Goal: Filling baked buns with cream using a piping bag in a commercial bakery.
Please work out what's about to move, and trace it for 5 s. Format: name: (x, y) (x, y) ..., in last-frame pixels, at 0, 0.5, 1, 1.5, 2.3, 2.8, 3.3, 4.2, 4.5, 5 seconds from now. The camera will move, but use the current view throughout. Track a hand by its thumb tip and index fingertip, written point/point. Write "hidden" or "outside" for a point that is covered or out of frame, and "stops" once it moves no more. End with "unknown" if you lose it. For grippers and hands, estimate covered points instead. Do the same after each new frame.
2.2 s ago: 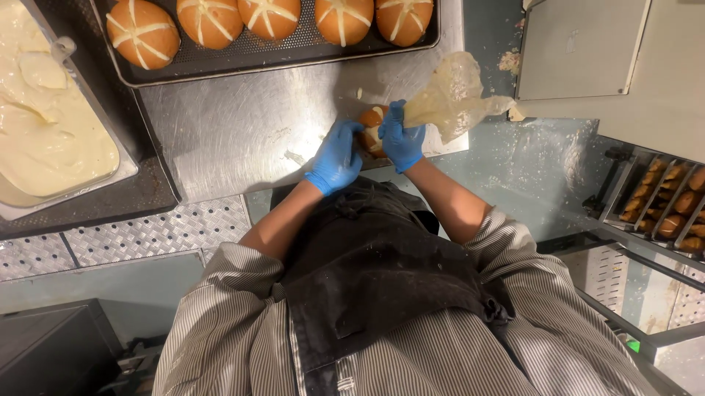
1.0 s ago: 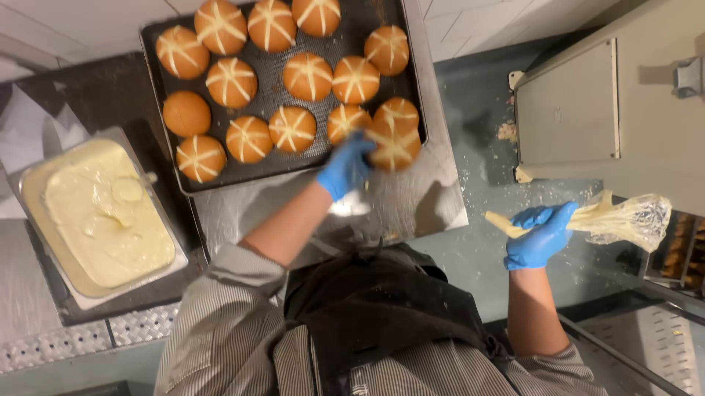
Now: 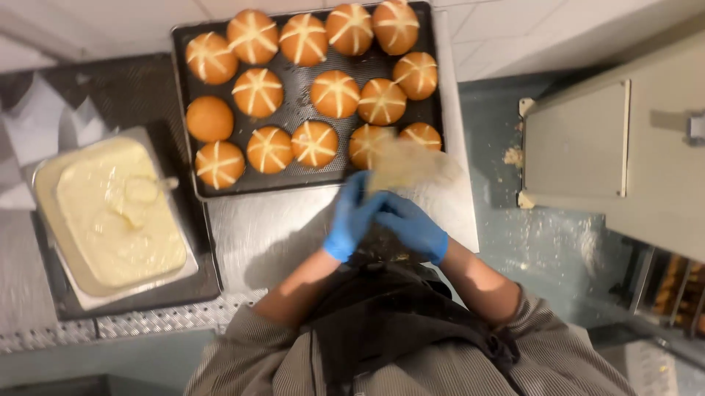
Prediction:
round bun with cream star: (395, 25) (395, 25) (390, 38) (537, 83) outside outside outside hidden hidden hidden
clear plastic piping bag: (402, 171) (263, 228) (245, 218) (252, 105) stops
black tray of cream-filled buns: (311, 97) (285, 94) (314, 116) (440, 155) (630, 101) outside outside outside outside outside
left hand: (381, 195)/(377, 173) (242, 253)/(244, 235) (243, 226)/(252, 218) (289, 220)/(295, 204) (482, 118)/(489, 108) (594, 98)/(596, 96) (636, 92)/(637, 90) outside outside outside
right hand: (378, 216)/(368, 204) (336, 169)/(328, 173) (364, 170)/(361, 167) (500, 231)/(503, 235) outside outside outside outside outside outside

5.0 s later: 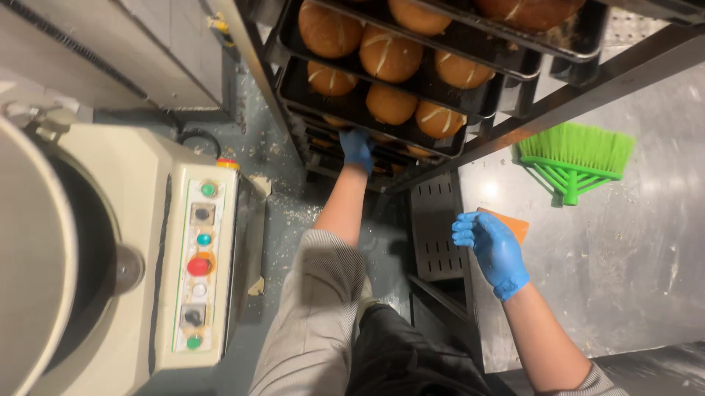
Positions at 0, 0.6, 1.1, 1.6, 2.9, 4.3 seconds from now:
black tray of plain buns: (374, 141) (357, 234) (329, 343) outside outside outside
round scored bun: hidden (379, 351) outside outside outside outside
left hand: (357, 130)/(354, 123) (298, 351)/(292, 345) outside outside outside outside
right hand: (483, 218)/(464, 219) (495, 223)/(451, 211) outside/(428, 336) outside outside outside

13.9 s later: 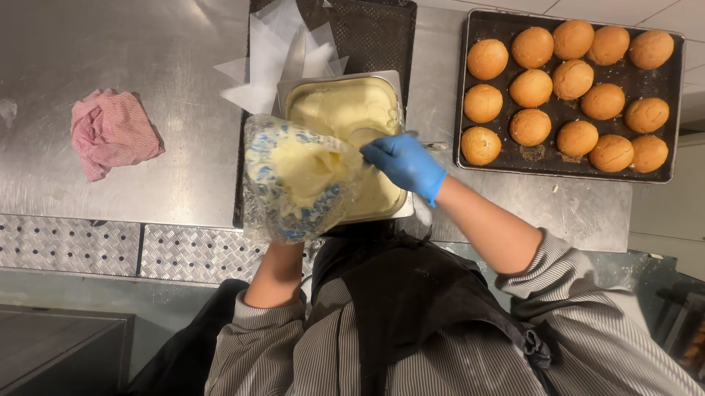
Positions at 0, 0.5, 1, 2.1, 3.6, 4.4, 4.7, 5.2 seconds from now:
clear plastic piping bag: hidden (318, 177) (329, 171) (341, 156) (549, 160) outside outside (664, 234)
round scored bun: (480, 145) (480, 145) (480, 145) (480, 145) (480, 145) (520, 144) (550, 207) (541, 203)
metal serving spoon: (380, 141) (426, 131) stops
right hand: (368, 153)/(365, 156) (383, 143)/(373, 140) (407, 130)/(391, 128) (351, 174)/(335, 139) (614, 143)/(589, 160) outside outside (704, 228)/(684, 216)

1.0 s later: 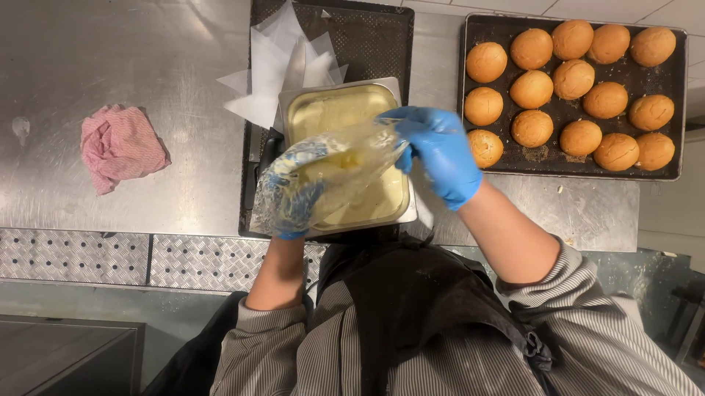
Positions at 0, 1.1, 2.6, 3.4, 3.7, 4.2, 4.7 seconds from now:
clear plastic piping bag: (325, 171) (336, 156) (546, 154) outside outside (668, 226) (627, 210)
round scored bun: (484, 148) (484, 148) (484, 148) (521, 139) (552, 202) (543, 198) (548, 197)
left hand: (297, 162)/(308, 150) (355, 154)/(347, 119) (471, 239)/(470, 225) (534, 157)/(531, 125) (555, 218)/(555, 184) (538, 217)/(543, 196) (542, 220)/(547, 199)
right hand: (399, 128)/(384, 127) (346, 173)/(330, 139) (613, 135)/(587, 153) outside outside outside/(688, 207) (665, 205)/(640, 197)

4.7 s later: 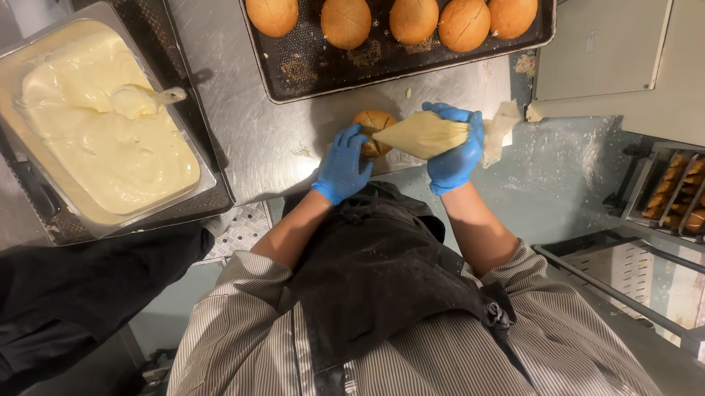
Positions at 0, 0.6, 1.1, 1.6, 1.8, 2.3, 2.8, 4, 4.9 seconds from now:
clear plastic piping bag: (438, 134) (424, 126) (433, 132) (429, 129) (428, 130) (425, 133) (426, 141) (475, 126) (403, 138)
round scored bun: (373, 132) (375, 129) (380, 133) (379, 128) (378, 129) (379, 139) (380, 140) (364, 145) (363, 143)
left hand: (369, 164)/(365, 139) (360, 168)/(359, 150) (355, 149)/(370, 130) (355, 154)/(359, 126) (356, 144)/(374, 123) (358, 168)/(361, 142) (359, 147)/(375, 127) (338, 164)/(345, 137) (342, 170)/(339, 150)
right hand: (478, 115)/(449, 112) (442, 118)/(422, 105) (444, 122)/(430, 111) (443, 120)/(431, 108) (441, 119)/(429, 108) (437, 123)/(428, 111) (425, 135)/(423, 119) (520, 105)/(498, 112) (408, 130)/(400, 119)

